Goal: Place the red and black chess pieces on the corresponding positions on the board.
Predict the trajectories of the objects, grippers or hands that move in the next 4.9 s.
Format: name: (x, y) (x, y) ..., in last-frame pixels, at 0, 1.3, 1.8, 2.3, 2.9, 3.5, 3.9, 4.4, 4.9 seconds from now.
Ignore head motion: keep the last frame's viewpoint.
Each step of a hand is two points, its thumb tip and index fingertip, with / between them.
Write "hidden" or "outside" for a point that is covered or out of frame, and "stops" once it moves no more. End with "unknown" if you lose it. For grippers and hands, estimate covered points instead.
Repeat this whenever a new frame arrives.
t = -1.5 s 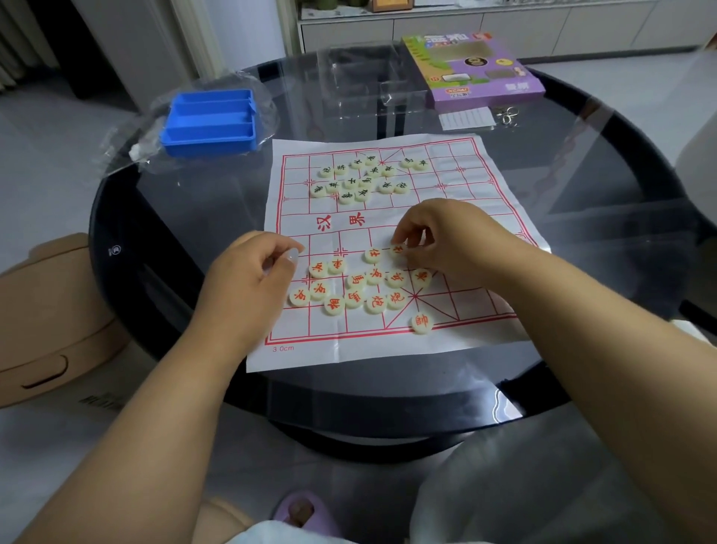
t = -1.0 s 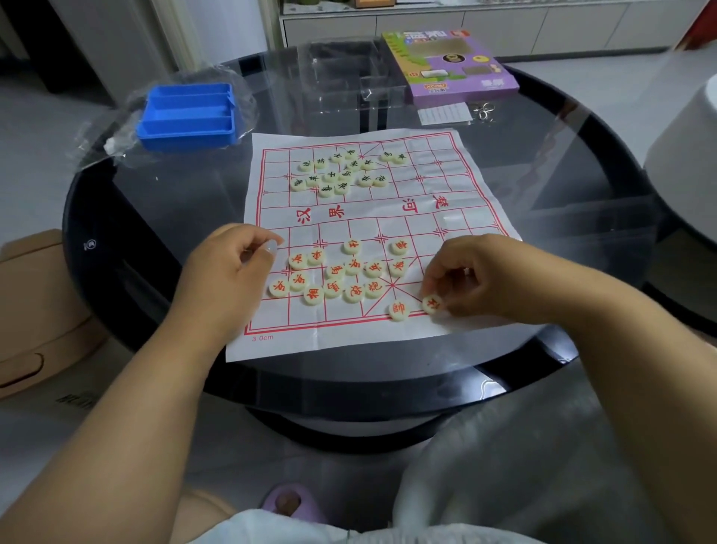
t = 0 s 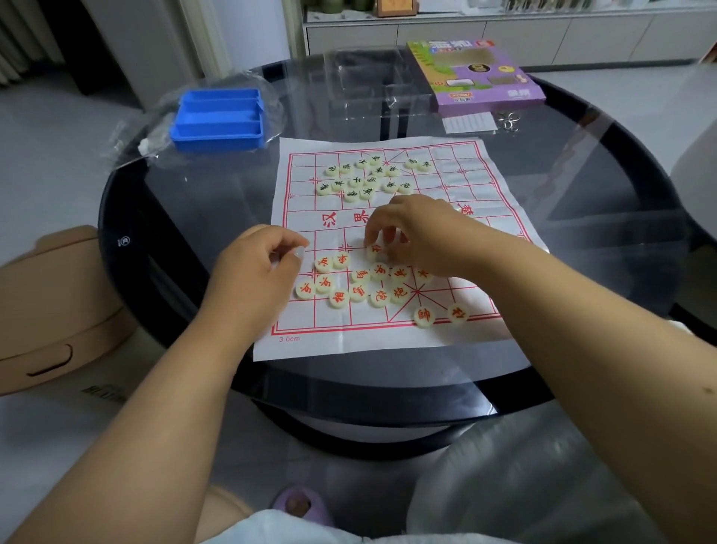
red advisor chess piece: (376, 251) (383, 320) stops
red elephant chess piece: (339, 298) (339, 298) (339, 298) (339, 298) (339, 298) (339, 298) (339, 298) (340, 295) (348, 324)
left hand: (301, 241)/(306, 237) (287, 235)/(296, 233) (282, 231)/(295, 237) stops
right hand: (377, 254)/(361, 241) (386, 315)/(368, 295) (447, 232)/(437, 223) (452, 223)/(445, 212) (442, 228)/(435, 219) (418, 257)/(407, 246) (384, 271)/(373, 261) (325, 295)/(322, 277) (342, 319)/(333, 291)

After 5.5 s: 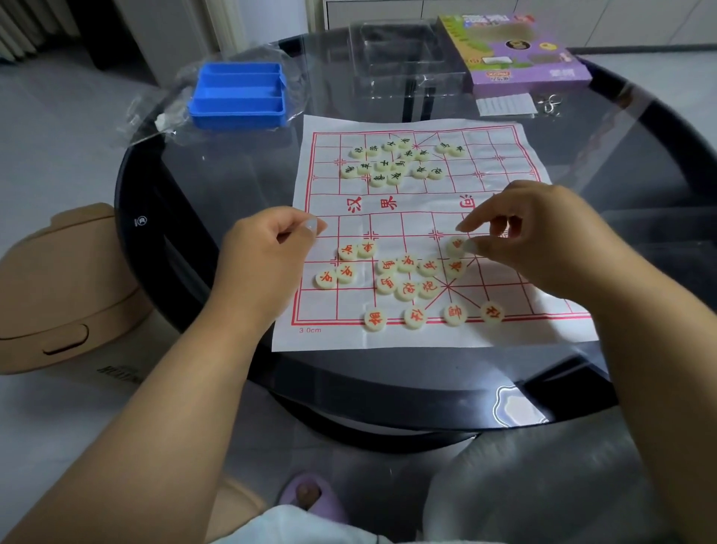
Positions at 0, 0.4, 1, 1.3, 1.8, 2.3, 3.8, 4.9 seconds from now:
red elephant chess piece: (457, 246) (457, 246) (494, 247) (538, 300) (528, 313) stops
red horse chess piece: (385, 284) (385, 284) (385, 284) (385, 284) (385, 284) (385, 284) (385, 284) (338, 320)
right hand: (459, 237)/(453, 220) (480, 227)/(473, 214) (493, 253)/(483, 240) (534, 308)/(526, 295) (529, 321)/(507, 292) (490, 265)/(472, 253) (369, 277)/(383, 265) (368, 261)/(372, 241)

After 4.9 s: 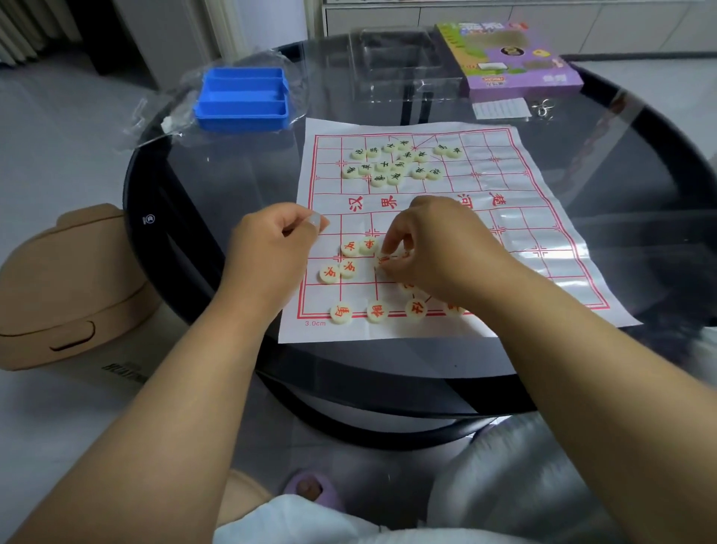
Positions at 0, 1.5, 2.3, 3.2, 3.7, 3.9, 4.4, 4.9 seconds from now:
red horse chess piece: (384, 260) hidden (563, 306) stops
red chariot chess piece: (369, 247) (369, 247) (369, 247) (369, 247) (368, 240) (312, 300) (305, 313) (305, 313)
left hand: (317, 211)/(327, 219) (316, 213)/(327, 222) (314, 210)/(326, 221) (315, 211)/(325, 220) (311, 207)/(325, 218) (305, 212)/(322, 218) (307, 206)/(322, 213) (304, 208)/(312, 192)
right hand: (370, 257)/(373, 238) (478, 265)/(469, 247) (445, 266)/(427, 252) (401, 237)/(395, 221) (357, 242)/(351, 225) (301, 301)/(299, 290) (327, 283)/(323, 259) (457, 263)/(443, 240)

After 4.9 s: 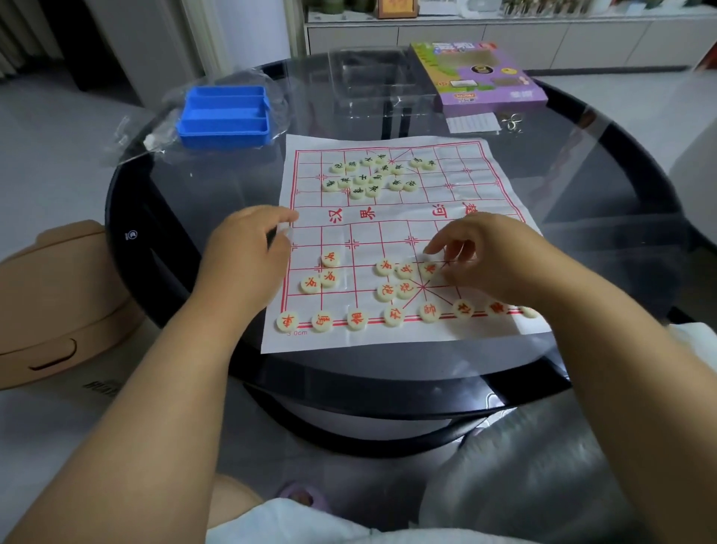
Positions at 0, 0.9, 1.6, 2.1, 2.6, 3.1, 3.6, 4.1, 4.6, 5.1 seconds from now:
red chariot chess piece: (429, 269) (537, 265) (564, 303) stops
red cannon chess piece: (406, 288) (406, 288) (406, 288) (406, 288) (406, 288) (406, 288) (406, 288) (428, 228) (472, 227) (507, 254)
left hand: (285, 221)/(292, 205) (297, 233)/(297, 216) (300, 231)/(299, 218) (300, 230)/(300, 217) (299, 231)/(299, 216) (300, 227)/(297, 218) (297, 223)/(296, 218) stops
right hand: (432, 269)/(419, 248) (538, 272)/(520, 258) (561, 310)/(546, 298) (559, 309)/(548, 288) (476, 259)/(471, 247) (428, 242)/(416, 232) (409, 287)/(387, 271) (427, 232)/(416, 218) (471, 235)/(461, 222) (503, 258)/(493, 249)

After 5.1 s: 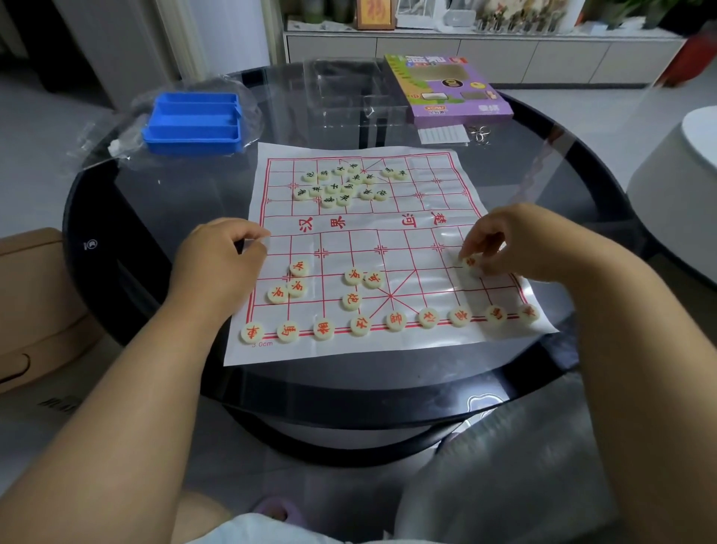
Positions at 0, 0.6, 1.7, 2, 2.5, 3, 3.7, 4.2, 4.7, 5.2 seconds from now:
red cannon chess piece: (352, 301) (352, 301) (288, 275) stops
red soldier chess piece: (299, 268) (299, 268) (299, 268) (299, 268) (296, 249) (264, 253) stops
red soldier chess piece: (278, 294) (278, 294) (278, 294) (278, 294) (278, 294) (278, 294) (274, 289) (323, 246) (319, 251) (319, 251)
red soldier chess piece: (297, 288) (297, 288) (297, 288) (297, 288) (297, 288) (297, 288) (297, 288) (297, 288) (297, 288) (353, 224)
left hand: (263, 231)/(264, 226) (272, 236)/(275, 236) (249, 245)/(256, 201) (251, 243)/(257, 204) (251, 226)/(264, 211) (243, 221)/(262, 203) (265, 244)/(265, 234) stops
right hand: (469, 266)/(459, 258) (363, 290)/(345, 273) (283, 280)/(269, 265) (311, 248)/(290, 231) (304, 246)/(288, 238) (265, 251)/(255, 237) (276, 289)/(260, 279) (326, 248)/(313, 239) (317, 272)/(312, 255) (344, 235)/(341, 221)

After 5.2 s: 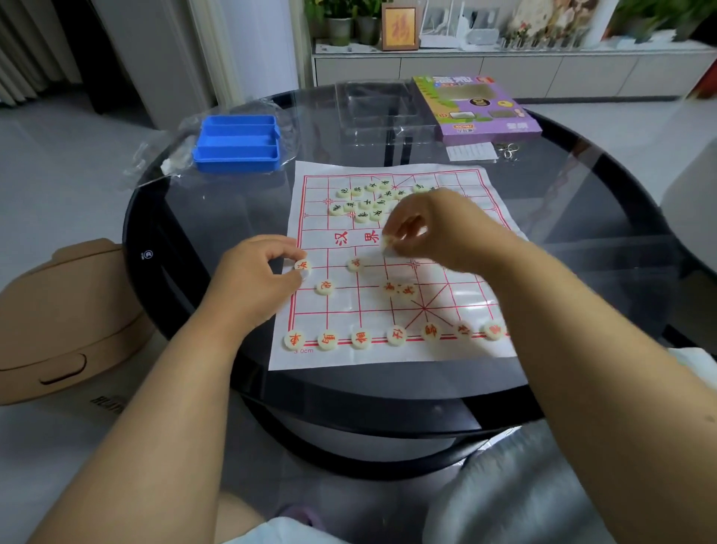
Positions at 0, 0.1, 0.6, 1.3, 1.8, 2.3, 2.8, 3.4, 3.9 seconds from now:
red soldier chess piece: (391, 240) (414, 234) (411, 262) stops
red soldier chess piece: (390, 287) (390, 287) (390, 287) (409, 251) (467, 254) (462, 256) hidden hidden (464, 260)
red soldier chess piece: (408, 290) (408, 290) (408, 290) (408, 290) (408, 290) (408, 290) (408, 290) (435, 255) (519, 253)
right hand: (382, 250)/(378, 237) (408, 241)/(405, 227) (414, 265)/(400, 253) (400, 254)/(400, 243) (468, 259)/(458, 251) (460, 260)/(453, 247) (425, 279)/(409, 261) (431, 261)/(426, 250) (520, 259)/(510, 251)

